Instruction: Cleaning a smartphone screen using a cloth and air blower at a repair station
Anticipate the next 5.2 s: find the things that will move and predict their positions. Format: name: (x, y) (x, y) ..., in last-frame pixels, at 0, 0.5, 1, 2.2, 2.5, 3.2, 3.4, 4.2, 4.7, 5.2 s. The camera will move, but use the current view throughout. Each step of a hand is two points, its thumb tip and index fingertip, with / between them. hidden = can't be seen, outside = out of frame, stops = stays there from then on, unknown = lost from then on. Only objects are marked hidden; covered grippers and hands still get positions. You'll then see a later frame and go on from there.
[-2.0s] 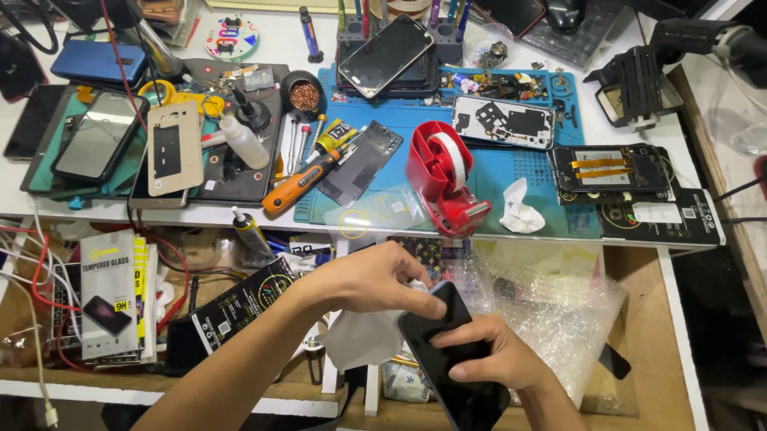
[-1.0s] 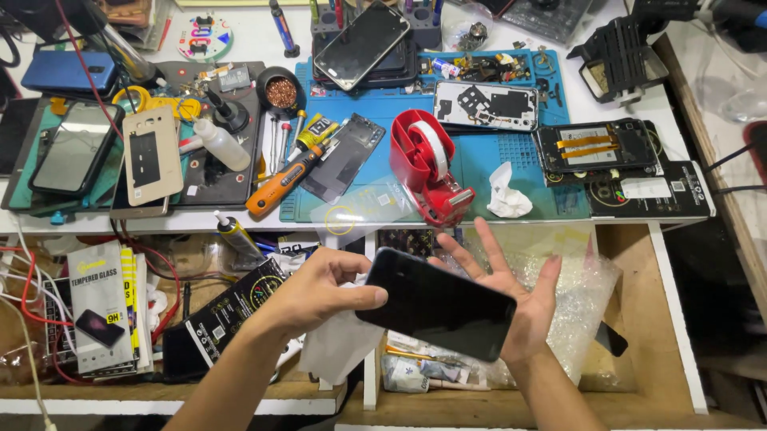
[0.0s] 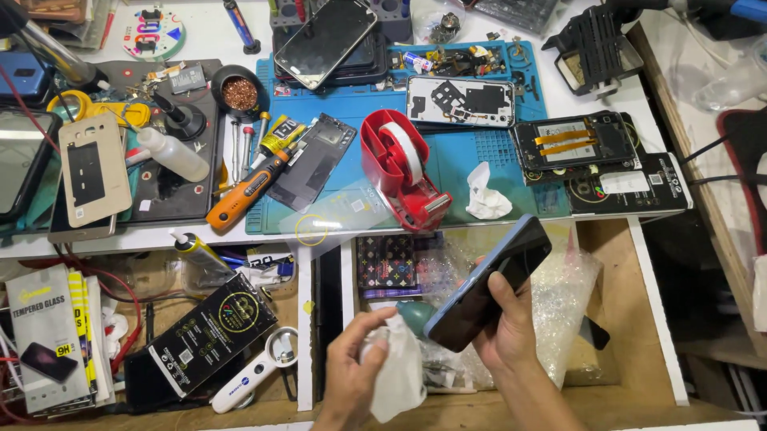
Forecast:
blue smartphone with black screen: (488, 284) (499, 274) (493, 270) (497, 268) (491, 275) stops
white cleaning cloth: (397, 369) (236, 318) (244, 334) (244, 334) (244, 334) (244, 334) (244, 334) (244, 334) (263, 331) (251, 320)
small translucent plastic bottle: (174, 156) (174, 156) (174, 156) (160, 145) (182, 351) (180, 430) outside (158, 159) (166, 160) (166, 160)
left hand: (388, 341)/(395, 314) (271, 362)/(278, 353) (210, 262)/(162, 232) (183, 156)/(158, 156) (199, 357)/(170, 350) (202, 422)/outside (206, 422)/outside (180, 172)/(154, 167) (244, 327)/(250, 316) (226, 321)/(217, 313)
right hand: (492, 277)/(493, 262) (499, 271)/(507, 252) (492, 264)/(499, 245) (495, 261)/(505, 238) (489, 269)/(496, 247) (487, 270)/(495, 248) (488, 270)/(496, 246) (489, 268)/(497, 245) (490, 272)/(495, 253) (489, 272)/(495, 252)

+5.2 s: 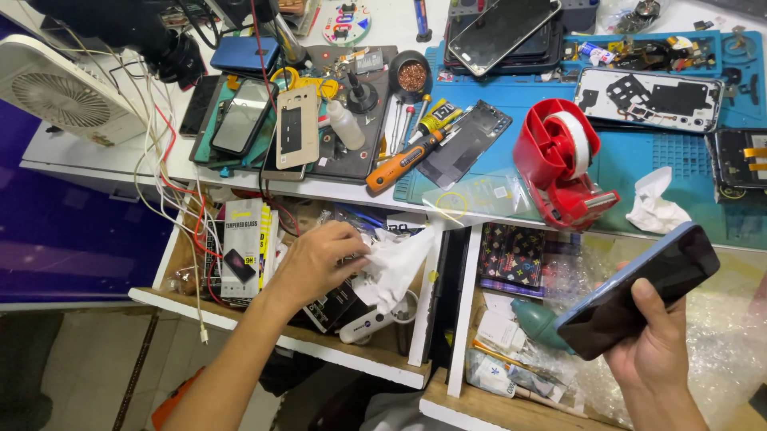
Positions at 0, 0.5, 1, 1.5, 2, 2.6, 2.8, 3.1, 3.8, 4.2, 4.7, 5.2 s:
blue smartphone with black screen: (638, 291) (629, 291) (573, 326) (618, 294) (656, 288) (661, 290) (662, 291) (647, 294) (639, 293) (663, 298) (662, 306) (653, 301)
white cleaning cloth: (393, 266) (420, 295) (512, 320) (489, 269) (540, 328) (569, 344) (568, 345) (564, 340) (555, 350) (528, 366) (568, 371) (589, 363)
left hand: (368, 264)/(363, 256) (401, 313)/(394, 313) (522, 286)/(519, 276) (518, 250)/(501, 245) (545, 287)/(546, 291) (593, 317)/(575, 311) (589, 313)/(568, 305) (586, 302)/(559, 300) (575, 312)/(547, 309) (550, 338)/(523, 329) (590, 354)/(578, 343) (598, 318)/(569, 324)
right hand: (638, 284)/(649, 266) (632, 285)/(638, 267) (569, 323)/(551, 282) (619, 287)/(620, 270) (663, 280)/(673, 262) (656, 281)/(670, 262) (655, 281)/(670, 267) (626, 281)/(657, 262) (623, 282)/(649, 263) (669, 293)/(673, 278) (667, 308)/(651, 288) (638, 298)/(651, 278)

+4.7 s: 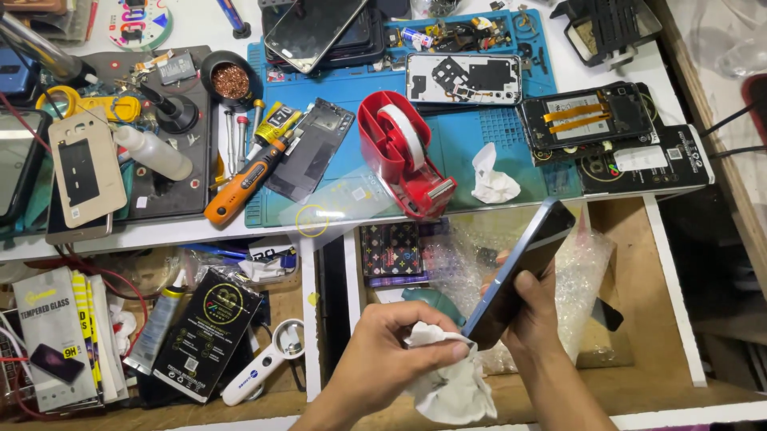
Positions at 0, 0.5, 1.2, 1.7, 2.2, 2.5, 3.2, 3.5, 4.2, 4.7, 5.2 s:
blue smartphone with black screen: (518, 274) (510, 272) (490, 271) (479, 285) (474, 289) (478, 286) (528, 280) (530, 278) (521, 272) stops
white cleaning cloth: (448, 377) (462, 366) (457, 329) (468, 308) (464, 281) (466, 291) (390, 392) (401, 389) (460, 378) (455, 353) (450, 352)
left hand: (465, 351)/(454, 341) (464, 312)/(441, 328) (462, 272)/(439, 285) (461, 254)/(437, 264) (470, 233)/(450, 235) (471, 242)/(449, 249) (407, 370)/(389, 370) (406, 364)/(397, 361) (469, 347)/(456, 346) (457, 314)/(438, 326) (456, 306)/(431, 313)
right hand: (520, 277)/(507, 258) (497, 275)/(506, 249) (468, 280)/(491, 241) (463, 282)/(482, 243) (466, 278)/(485, 239) (473, 281)/(492, 242) (539, 278)/(523, 253) (546, 274)/(539, 234) (520, 273)/(522, 250) (500, 275)/(520, 245) (495, 269)/(520, 241)

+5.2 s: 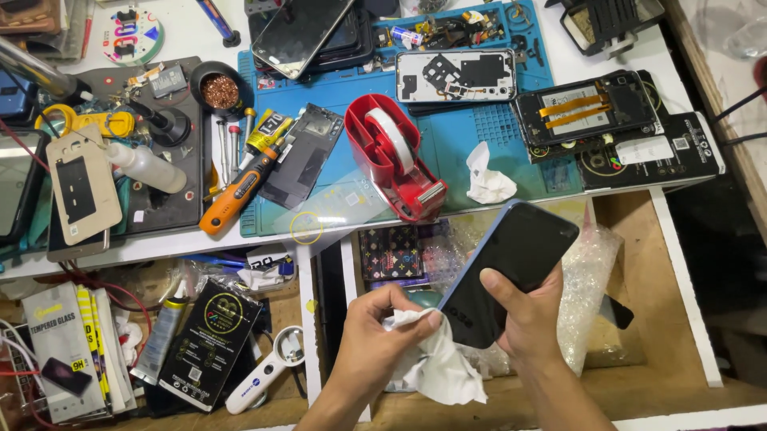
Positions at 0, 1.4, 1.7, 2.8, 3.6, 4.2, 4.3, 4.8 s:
blue smartphone with black screen: (507, 274) (471, 289) (473, 286) (508, 272) (490, 268) (512, 272) (514, 272) (503, 281)
white cleaning cloth: (436, 360) (442, 311) (448, 308) (430, 359) (446, 320) (417, 379) (378, 389) (329, 346)
left hand: (442, 312)/(417, 321) (439, 252)/(411, 265) (439, 256)/(414, 272) (443, 317)/(407, 322) (457, 269)/(425, 274) (432, 343)/(399, 345) (390, 363)/(367, 361) (311, 332)/(303, 333)
right hand: (482, 273)/(508, 243) (448, 278)/(473, 239) (452, 277)/(477, 238) (489, 269)/(520, 232) (470, 282)/(498, 241) (503, 267)/(526, 233) (512, 266)/(524, 239) (506, 276)/(509, 259)

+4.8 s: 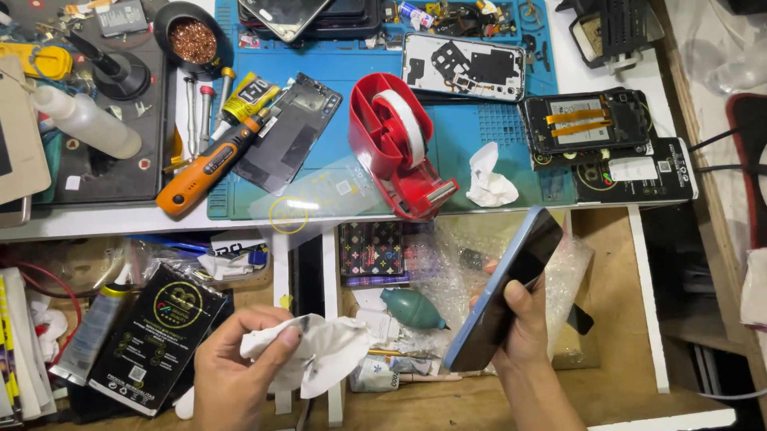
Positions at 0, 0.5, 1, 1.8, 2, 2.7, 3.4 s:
blue smartphone with black screen: (503, 290) (509, 283) (533, 301) (532, 278) (531, 283) (529, 296) (508, 294)
white cleaning cloth: (314, 351) (374, 342) (411, 379) (410, 399) (424, 402) (428, 392) (416, 388)
left hand: (294, 334)/(285, 335) (364, 339)/(349, 348) (438, 386)/(419, 370) (414, 378)/(420, 363) (429, 384)/(436, 367) (450, 364)/(440, 355) (447, 335)/(427, 341)
right hand: (510, 287)/(509, 267) (513, 281)/(522, 251) (547, 306)/(549, 255) (544, 276)/(528, 260) (534, 287)/(564, 232) (521, 308)/(514, 282) (488, 300)/(506, 266)

